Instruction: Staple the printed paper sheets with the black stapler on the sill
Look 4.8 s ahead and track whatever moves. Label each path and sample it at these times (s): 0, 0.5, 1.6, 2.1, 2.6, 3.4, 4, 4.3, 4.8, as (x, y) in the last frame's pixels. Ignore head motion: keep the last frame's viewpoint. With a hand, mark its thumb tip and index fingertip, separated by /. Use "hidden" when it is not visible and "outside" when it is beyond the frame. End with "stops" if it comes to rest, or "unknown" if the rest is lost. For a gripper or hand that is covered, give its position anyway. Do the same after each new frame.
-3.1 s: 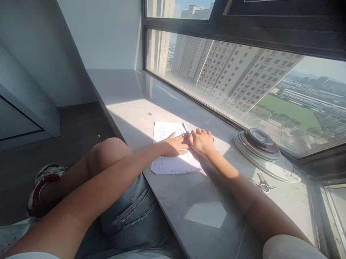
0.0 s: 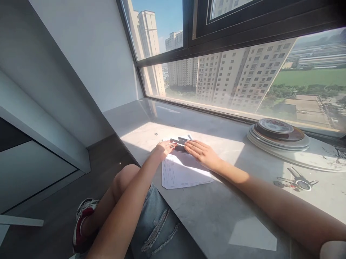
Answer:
short strip of staples: (156, 134) (156, 134) hidden hidden (164, 136) (169, 141) hidden hidden hidden
left hand: (171, 138)/(170, 139) (174, 136)/(170, 133) (158, 140)/(162, 134) (155, 144)/(158, 141) (163, 137)/(164, 137) (171, 142)/(172, 142) (173, 143)/(178, 144) stops
right hand: (191, 152)/(182, 148) (189, 147)/(188, 142) (202, 139)/(199, 134) (201, 140)/(196, 136) (198, 134)/(194, 139) (186, 147)/(189, 149) stops

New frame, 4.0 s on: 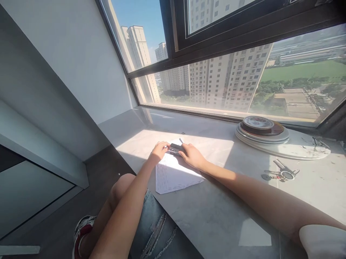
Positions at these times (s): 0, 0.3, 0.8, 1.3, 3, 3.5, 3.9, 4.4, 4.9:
black stapler: (176, 149) (175, 149) (176, 149) (176, 150) (177, 150) (186, 151) (150, 163) stops
left hand: (167, 149)/(172, 148) (167, 149)/(172, 149) (167, 148)/(172, 148) (167, 149)/(172, 149) (170, 153)/(173, 147) (152, 146)/(154, 144) (148, 146)/(152, 144) (126, 167)/(129, 166) (121, 173)/(127, 174)
right hand: (180, 151)/(182, 153) (180, 152)/(182, 153) (180, 151)/(182, 153) (180, 152)/(182, 153) (180, 152)/(182, 153) (190, 149)/(198, 148) (184, 140)/(184, 138) (164, 148)/(162, 141) (155, 153)/(150, 149)

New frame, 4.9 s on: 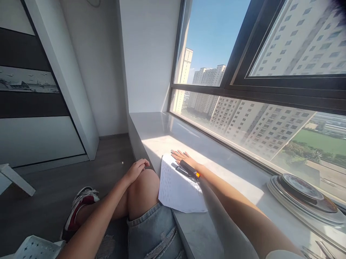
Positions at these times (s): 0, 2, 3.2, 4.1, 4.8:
black stapler: (188, 170) (188, 170) (221, 179) (237, 176) (227, 176)
printed paper sheets: (181, 186) (181, 186) (198, 197) (198, 189) (197, 189)
left hand: (145, 165)/(148, 168) (191, 159)/(192, 163) (191, 171)/(193, 165) (198, 172)/(196, 167) (208, 185)/(213, 181)

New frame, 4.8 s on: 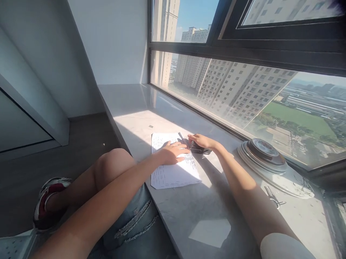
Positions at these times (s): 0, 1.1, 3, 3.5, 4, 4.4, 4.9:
black stapler: (200, 147) (199, 148) (177, 142) (174, 147) (171, 149) (167, 137) (167, 137)
left hand: (184, 157)/(190, 153) (184, 158)/(189, 158) (162, 139)/(164, 137) unknown
right hand: (187, 134)/(192, 144) (179, 142)/(185, 149) (175, 145)/(177, 143) (183, 150)/(174, 146) (174, 154)/(169, 146) (174, 144)/(167, 139) (172, 142)/(165, 139)

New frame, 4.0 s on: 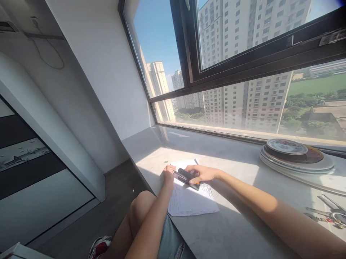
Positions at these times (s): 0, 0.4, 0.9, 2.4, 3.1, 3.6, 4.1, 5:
black stapler: (188, 178) (182, 167) (182, 167) (192, 174) stops
short strip of staples: (166, 161) (166, 161) (166, 161) (166, 160) (171, 162) (174, 163) (173, 161) hidden
left hand: (170, 163)/(174, 166) (171, 162)/(173, 164) (178, 164)/(178, 166) (166, 162)/(168, 159) (172, 162)/(172, 162) (173, 160)/(173, 162) (173, 159)/(171, 161) (183, 169)/(183, 168)
right hand: (191, 183)/(185, 177) (190, 173)/(182, 169) (188, 171)/(181, 170) (204, 158)/(203, 160) (198, 158)/(196, 158) (192, 177)/(185, 166) stops

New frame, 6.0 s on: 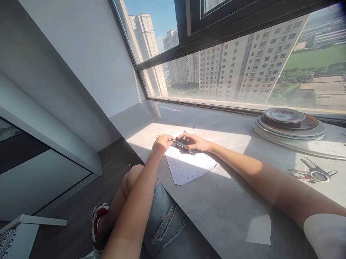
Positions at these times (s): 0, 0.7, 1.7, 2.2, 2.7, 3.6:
black stapler: (185, 145) (185, 145) (185, 145) (184, 145) (206, 144) (206, 144)
left hand: (175, 143)/(176, 143) (174, 143)/(177, 144) (177, 148)/(175, 137) (167, 141)/(167, 137) (164, 138)/(166, 139) (148, 136)/(150, 137)

